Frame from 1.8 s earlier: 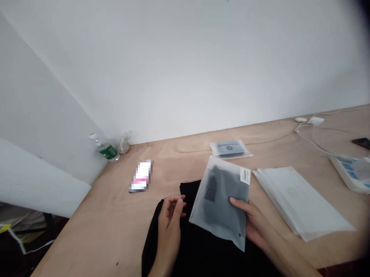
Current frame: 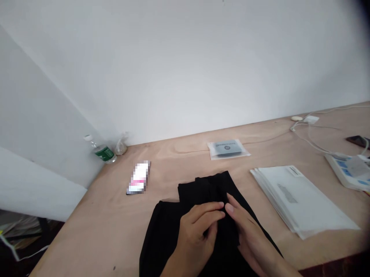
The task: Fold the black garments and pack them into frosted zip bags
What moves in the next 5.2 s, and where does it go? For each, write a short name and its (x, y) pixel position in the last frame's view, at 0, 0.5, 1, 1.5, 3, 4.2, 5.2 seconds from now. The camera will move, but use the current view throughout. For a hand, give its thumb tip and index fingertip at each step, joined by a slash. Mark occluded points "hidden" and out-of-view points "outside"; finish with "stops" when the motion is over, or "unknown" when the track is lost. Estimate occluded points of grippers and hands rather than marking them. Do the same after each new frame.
black garment: (215, 204) (219, 217) (217, 222) (218, 225) (211, 224) (212, 239) (208, 240)
left hand: (213, 219)/(228, 216) (181, 222)/(185, 223) (187, 220)/(186, 211) (204, 248)/(207, 226) (181, 189)/(178, 182) (166, 253)/(166, 247) (189, 246)/(176, 216)
right hand: (228, 205)/(222, 194) (246, 203)/(238, 185) (246, 209)/(235, 191) (243, 210)/(234, 194) (231, 176)/(231, 172) (257, 249)/(255, 234) (232, 236)/(237, 207)

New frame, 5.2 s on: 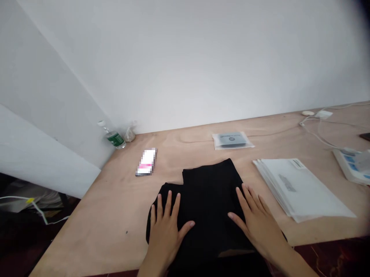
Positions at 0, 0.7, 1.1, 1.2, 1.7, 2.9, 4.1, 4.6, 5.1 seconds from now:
black garment: (208, 214) (211, 210) (207, 197) (207, 196) (200, 216) (200, 216) (200, 216) (200, 216) hidden
frosted ROCKBROS zip bag: (232, 140) (232, 140) (232, 140) (232, 140) (232, 140) (226, 213) (223, 175) (224, 184) (297, 182)
black garment: (232, 139) (232, 139) (232, 139) (232, 139) (232, 139) (224, 219) (225, 185) (215, 192) (205, 189)
left hand: (190, 219)/(180, 194) (204, 179)/(201, 169) (195, 180)/(192, 169) (195, 180)/(192, 169) (224, 206)/(220, 187) (204, 175)/(198, 185) (196, 180)/(195, 175) (216, 187)/(213, 188) (197, 189)/(203, 185)
right hand: (230, 213)/(237, 190) (208, 177)/(209, 166) (219, 172)/(228, 161) (219, 172)/(228, 161) (238, 144)/(236, 144) (208, 173)/(212, 181) (233, 187)/(226, 177) (239, 179)/(229, 182) (319, 174)/(323, 179)

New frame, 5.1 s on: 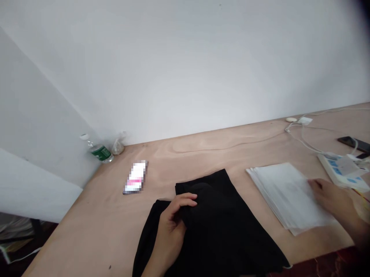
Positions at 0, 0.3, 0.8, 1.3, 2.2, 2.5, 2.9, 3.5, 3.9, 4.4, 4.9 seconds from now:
black garment: (199, 208) (202, 213) (213, 207) (215, 215) (215, 226) (216, 226) (207, 232) (214, 223) (211, 223) stops
left hand: (191, 212)/(196, 207) (192, 218)/(208, 213) (209, 223)/(225, 213) (201, 213)/(190, 199) (183, 232)/(184, 229) (191, 237)/(201, 226) (155, 252)/(144, 242) (187, 209)/(196, 206) (179, 209)/(189, 200) (179, 186)/(178, 181) (174, 193)/(175, 195)
right hand: (310, 182)/(315, 187) (286, 179)/(285, 179) (222, 210)/(218, 191) (233, 200)/(222, 194) (243, 209)/(238, 184) (244, 211)/(237, 184) (247, 208)/(241, 187) (248, 205)/(234, 193) (248, 196)/(232, 187) (227, 174)/(231, 180) (237, 178)/(239, 185)

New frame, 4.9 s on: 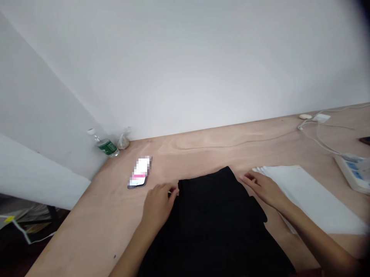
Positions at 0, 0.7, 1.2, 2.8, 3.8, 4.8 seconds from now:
black garment: (211, 219) (210, 229) (206, 231) (205, 222) (205, 222) (206, 217)
right hand: (242, 177)/(244, 184) (280, 231)/(269, 233) (237, 263)/(231, 219) (216, 186)/(224, 170) (215, 186)/(224, 171) (218, 249)/(212, 222)

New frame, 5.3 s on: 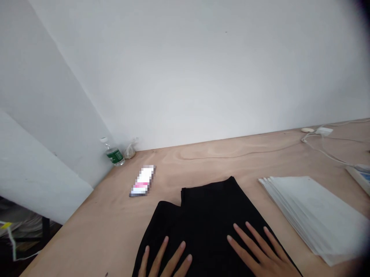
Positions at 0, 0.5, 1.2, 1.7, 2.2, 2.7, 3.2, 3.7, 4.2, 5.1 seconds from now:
black garment: (211, 231) (211, 231) (212, 231) (213, 235) (217, 244) (217, 247) (216, 249) (215, 258) (213, 255) (205, 250)
right hand: (239, 276)/(228, 239) (260, 219)/(252, 198) (234, 183)/(231, 176) (235, 182)/(231, 178) (254, 204)/(254, 206) (248, 202)/(242, 195) (269, 235)/(255, 227) outside (257, 216)/(256, 220) (247, 240)/(239, 229)

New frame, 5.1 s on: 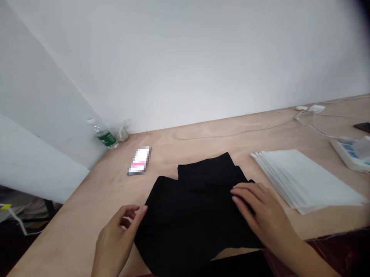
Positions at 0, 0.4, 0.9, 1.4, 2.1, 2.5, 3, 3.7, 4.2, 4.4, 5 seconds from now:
black garment: (199, 213) (197, 215) (197, 215) (200, 210) (214, 199) (213, 196) (210, 194) stops
left hand: (146, 209)/(139, 211) (145, 224)/(141, 225) (147, 219)/(143, 220) (158, 202)/(147, 194) (200, 219)/(200, 207) (192, 200)/(177, 187) (204, 214)/(209, 198) (202, 215)/(206, 210) (203, 218)/(210, 218) (203, 218)/(210, 220) (224, 213)/(218, 190)
right hand: (236, 200)/(230, 193) (197, 220)/(187, 210) (197, 220)/(188, 210) (200, 218)/(189, 207) (226, 210)/(210, 191) (227, 207)/(209, 189) (233, 193)/(227, 183) (233, 199)/(228, 184) (233, 202)/(223, 189) (226, 197)/(217, 182) (207, 204)/(204, 179)

